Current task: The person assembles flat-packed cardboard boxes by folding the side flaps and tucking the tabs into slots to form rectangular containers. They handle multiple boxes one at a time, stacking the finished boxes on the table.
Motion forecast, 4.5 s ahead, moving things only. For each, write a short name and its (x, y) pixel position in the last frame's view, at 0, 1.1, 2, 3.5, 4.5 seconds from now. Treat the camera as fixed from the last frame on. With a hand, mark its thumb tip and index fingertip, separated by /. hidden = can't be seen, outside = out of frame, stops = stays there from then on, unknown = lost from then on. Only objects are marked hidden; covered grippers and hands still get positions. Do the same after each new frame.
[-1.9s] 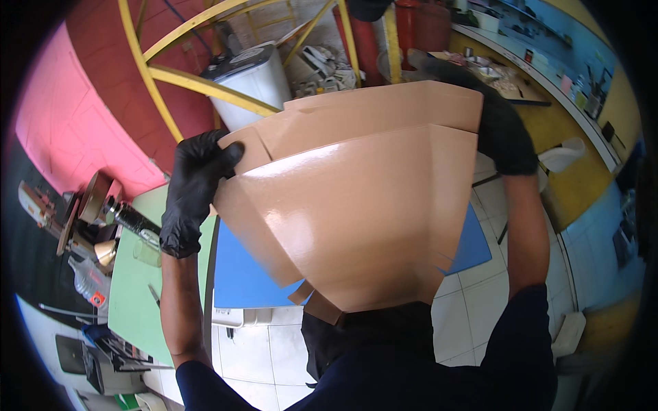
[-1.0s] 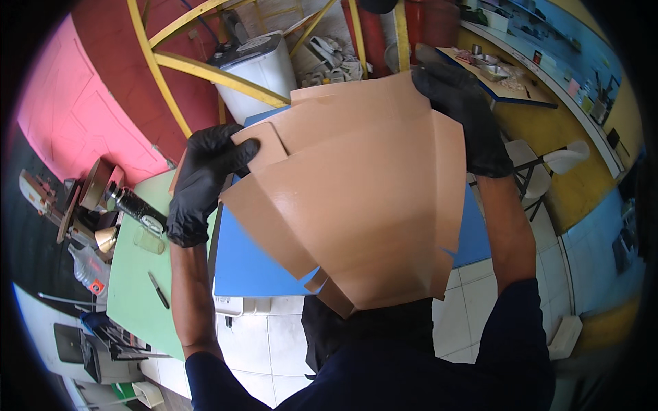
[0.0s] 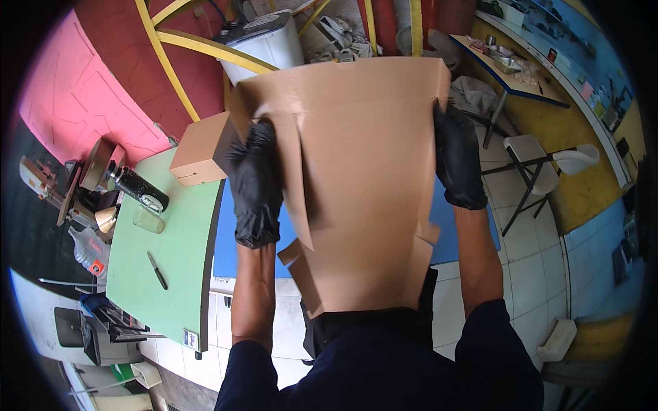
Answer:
unfolded brown cardboard box: (355, 195) (357, 165) (355, 157) (354, 231) (361, 235)
left hand: (258, 121)/(266, 118) (297, 171)/(300, 166) (302, 175)/(300, 174) (314, 254)/(321, 256) (327, 303)/(331, 302)
right hand: (432, 108)/(418, 112) (419, 134)/(409, 129) (428, 143)/(420, 136) (410, 237)/(401, 242) (413, 290)/(404, 282)

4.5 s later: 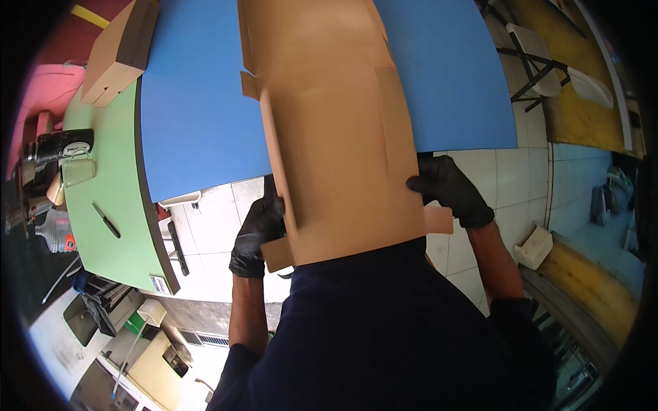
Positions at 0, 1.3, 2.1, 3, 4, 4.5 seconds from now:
unfolded brown cardboard box: (331, 103) (342, 81) (436, 32) hidden (472, 31) (455, 61)
left hand: (293, 202)/(300, 198) (305, 210)/(309, 217) (444, 176)/(503, 97) unknown
right hand: (409, 184)/(395, 169) (420, 183)/(411, 188) (540, 166)/(546, 147) unknown

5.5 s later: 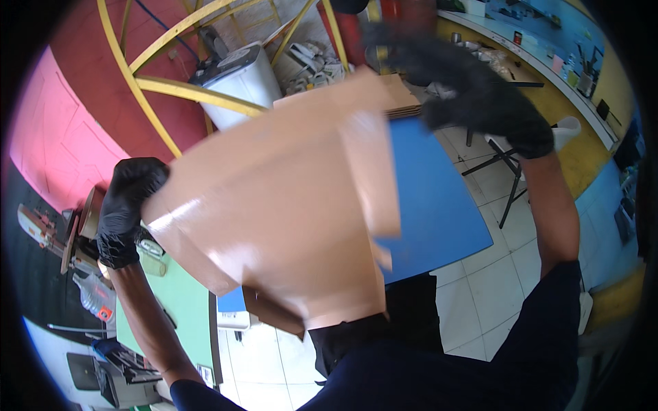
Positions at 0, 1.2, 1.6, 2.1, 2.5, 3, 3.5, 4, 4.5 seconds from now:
unfolded brown cardboard box: (293, 216) (328, 234) (332, 234) (343, 231) (343, 227) (383, 197) (395, 200) (374, 215) (364, 213)
left hand: (156, 182)/(154, 174) (381, 265)/(383, 256) (410, 246)/(409, 246) (428, 239)/(423, 239) (420, 233)/(414, 236) (400, 241)/(406, 233) (390, 250)/(395, 244) (350, 309)/(360, 292) (389, 313)/(392, 304)
right hand: (418, 123)/(390, 50) (433, 245)/(423, 233) (420, 251)/(433, 229) (426, 250)/(436, 240) (423, 247)/(432, 240) (399, 235)/(409, 227) (401, 233)/(412, 220) (425, 253)/(427, 242) (408, 278)/(408, 272)

